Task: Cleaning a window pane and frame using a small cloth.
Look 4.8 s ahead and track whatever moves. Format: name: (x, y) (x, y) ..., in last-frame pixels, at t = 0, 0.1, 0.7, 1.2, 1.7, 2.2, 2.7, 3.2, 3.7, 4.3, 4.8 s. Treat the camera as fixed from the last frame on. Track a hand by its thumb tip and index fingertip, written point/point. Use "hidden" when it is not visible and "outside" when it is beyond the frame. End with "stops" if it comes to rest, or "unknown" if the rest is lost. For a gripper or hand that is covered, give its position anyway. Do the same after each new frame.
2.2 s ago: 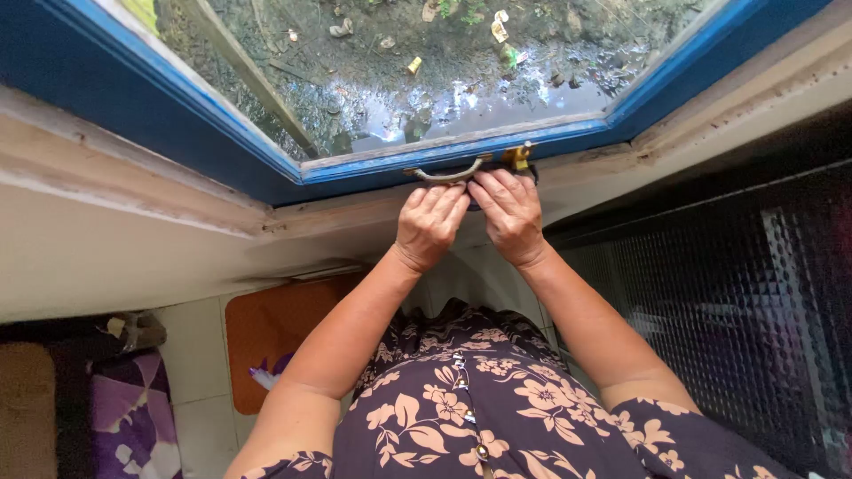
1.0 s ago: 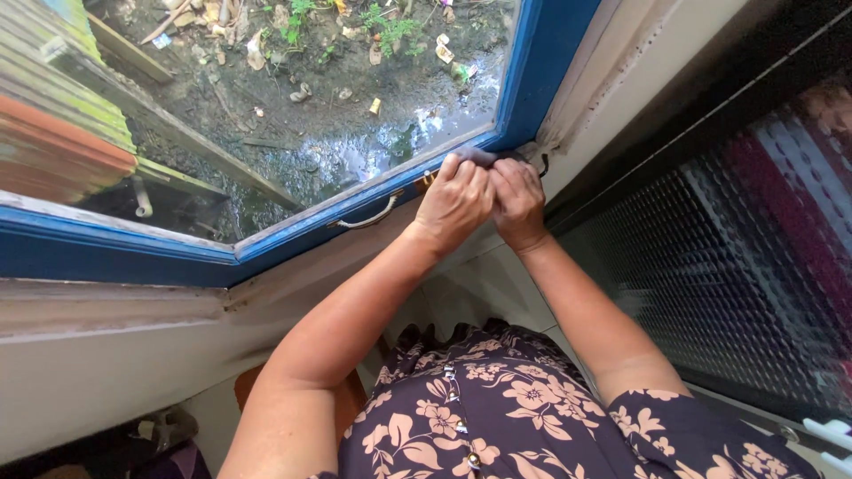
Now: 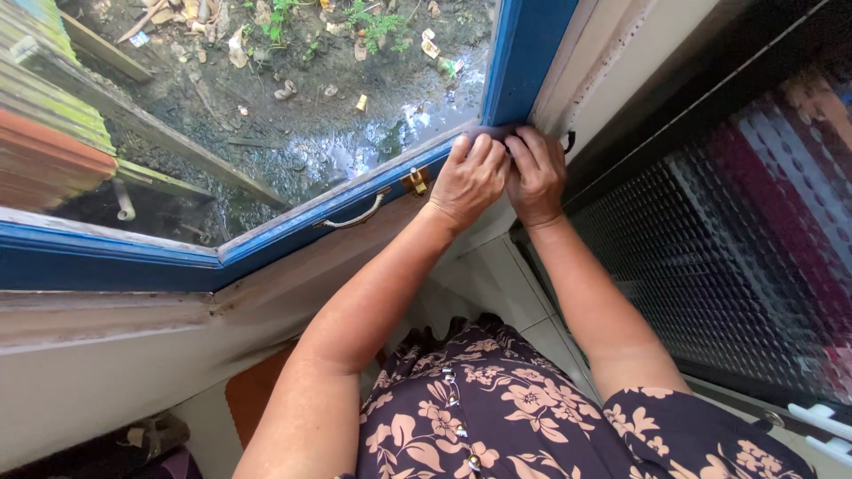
dark grey cleaning cloth: (501, 138) (493, 142) (478, 156) (495, 136) (481, 161) (511, 146) (488, 160) (493, 159) (481, 184) (512, 168) (440, 205)
left hand: (498, 165)/(496, 155) (494, 171)/(491, 162) (475, 185)/(471, 178) (496, 165)/(492, 161) (469, 178)/(466, 174) (513, 176)/(507, 173) (492, 194)/(487, 189) (494, 193)/(489, 192) (480, 222)/(479, 213) (506, 199)/(502, 199) (433, 239)/(429, 236)
right hand: (509, 150)/(511, 136) (503, 157)/(504, 143) (483, 176)/(480, 159) (501, 155)/(508, 140) (478, 177)/(477, 163) (514, 164)/(518, 148) (491, 182)/(491, 164) (496, 180)/(496, 162) (495, 204)/(484, 191) (519, 183)/(515, 170) (452, 221)/(439, 207)

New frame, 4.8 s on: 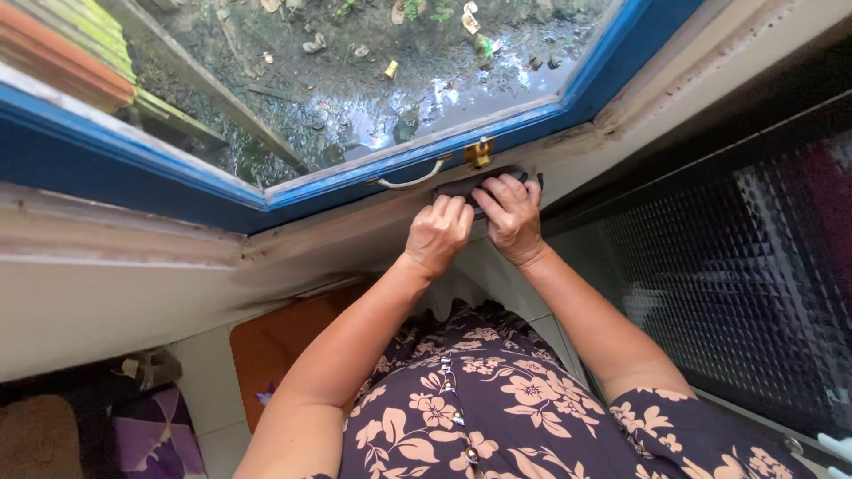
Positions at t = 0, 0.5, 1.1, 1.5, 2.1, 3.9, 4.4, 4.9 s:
dark grey cleaning cloth: (477, 188) (461, 193) outside outside outside outside outside (572, 37)
left hand: (464, 221)/(462, 218) (450, 224)/(454, 215) outside unknown
right hand: (487, 205)/(476, 189) (482, 209)/(469, 192) outside unknown

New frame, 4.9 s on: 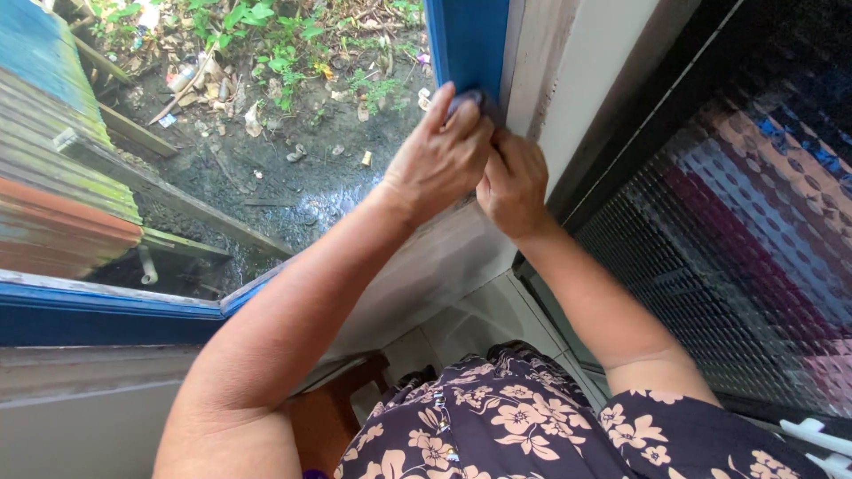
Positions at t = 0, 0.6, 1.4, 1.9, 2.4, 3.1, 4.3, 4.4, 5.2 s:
dark grey cleaning cloth: (482, 112) (466, 184) outside outside outside outside (489, 8) (487, 41) (501, 16)
left hand: (475, 156)/(472, 132) (457, 209)/(455, 200) unknown
right hand: (483, 157)/(482, 139) (474, 213)/(476, 198) outside outside outside outside (481, 82)/(493, 46) (478, 106)/(488, 74) (495, 86)/(507, 52)

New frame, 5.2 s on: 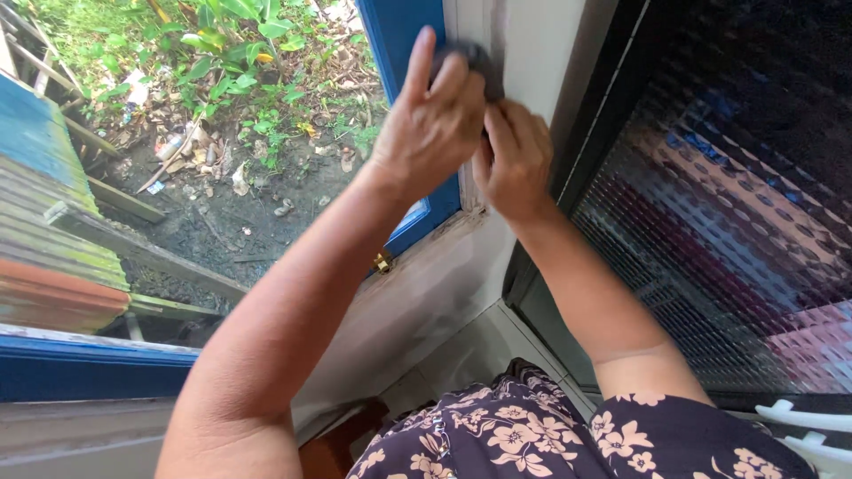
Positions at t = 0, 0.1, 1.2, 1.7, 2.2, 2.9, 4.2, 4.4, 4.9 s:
dark grey cleaning cloth: (477, 73) (478, 97) (479, 219) (479, 58) (455, 47) (484, 186) (115, 176) (129, 192) (266, 256)
left hand: (470, 115)/(457, 101) (472, 136)/(461, 123) (476, 238)/(472, 236) (444, 94)/(453, 51) unknown
right hand: (478, 131)/(485, 102) (480, 148)/(487, 123) (491, 243)/(490, 231) (476, 104)/(487, 69) (450, 58)/(451, 26) (492, 216)/(492, 195) (173, 146)/(88, 158) (171, 166)/(84, 185) (308, 269)/(268, 273)

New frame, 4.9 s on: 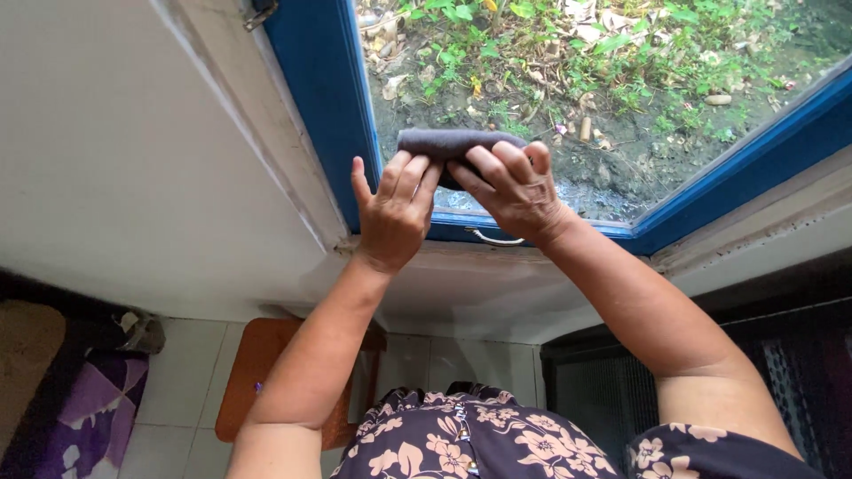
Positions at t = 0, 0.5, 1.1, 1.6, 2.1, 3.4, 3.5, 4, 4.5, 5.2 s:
dark grey cleaning cloth: (459, 149) (453, 1) (439, 162) (445, 105) (449, 96) (471, 67) (467, 53) (450, 47) (451, 160) (464, 28)
left hand: (429, 182)/(436, 157) (390, 13)/outside (411, 203)/(415, 176) (421, 161)/(424, 135) (427, 166)/(424, 146) (397, 111)/(436, 61) (398, 94)/(426, 36) (407, 70)/(415, 10) (415, 199)/(429, 162) (409, 40)/outside
right hand: (475, 184)/(454, 163) (517, 8)/outside (455, 195)/(433, 176) (470, 136)/(453, 114) (475, 127)/(462, 98) (495, 119)/(468, 95) (498, 102)/(469, 76) (494, 74)/(450, 30) (471, 188)/(448, 167) (509, 54)/outside

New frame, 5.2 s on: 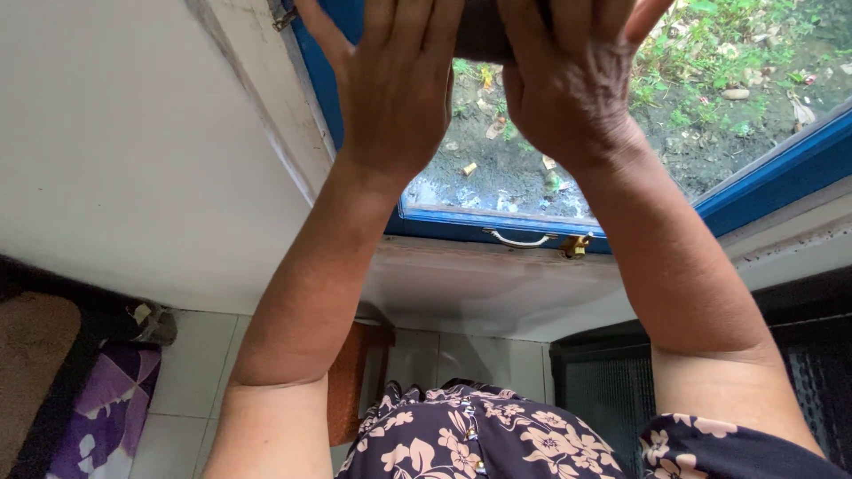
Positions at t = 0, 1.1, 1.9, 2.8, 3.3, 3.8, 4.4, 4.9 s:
dark grey cleaning cloth: (485, 27) (495, 54) (462, 156) (662, 37) (633, 101) (590, 173) (762, 56) (680, 138)
left hand: (427, 38)/outside (435, 83)/(467, 30) (433, 202)/(441, 160) (587, 22)/outside (554, 141)/(610, 98) (540, 207)/(580, 171) (689, 37)/outside (616, 172)/(668, 135)
right hand: (529, 55)/outside (532, 95)/(503, 39) (482, 190)/(462, 163) (677, 64)/outside (619, 161)/(619, 115) (583, 215)/(587, 182) (769, 82)/(801, 6) (642, 185)/(667, 148)

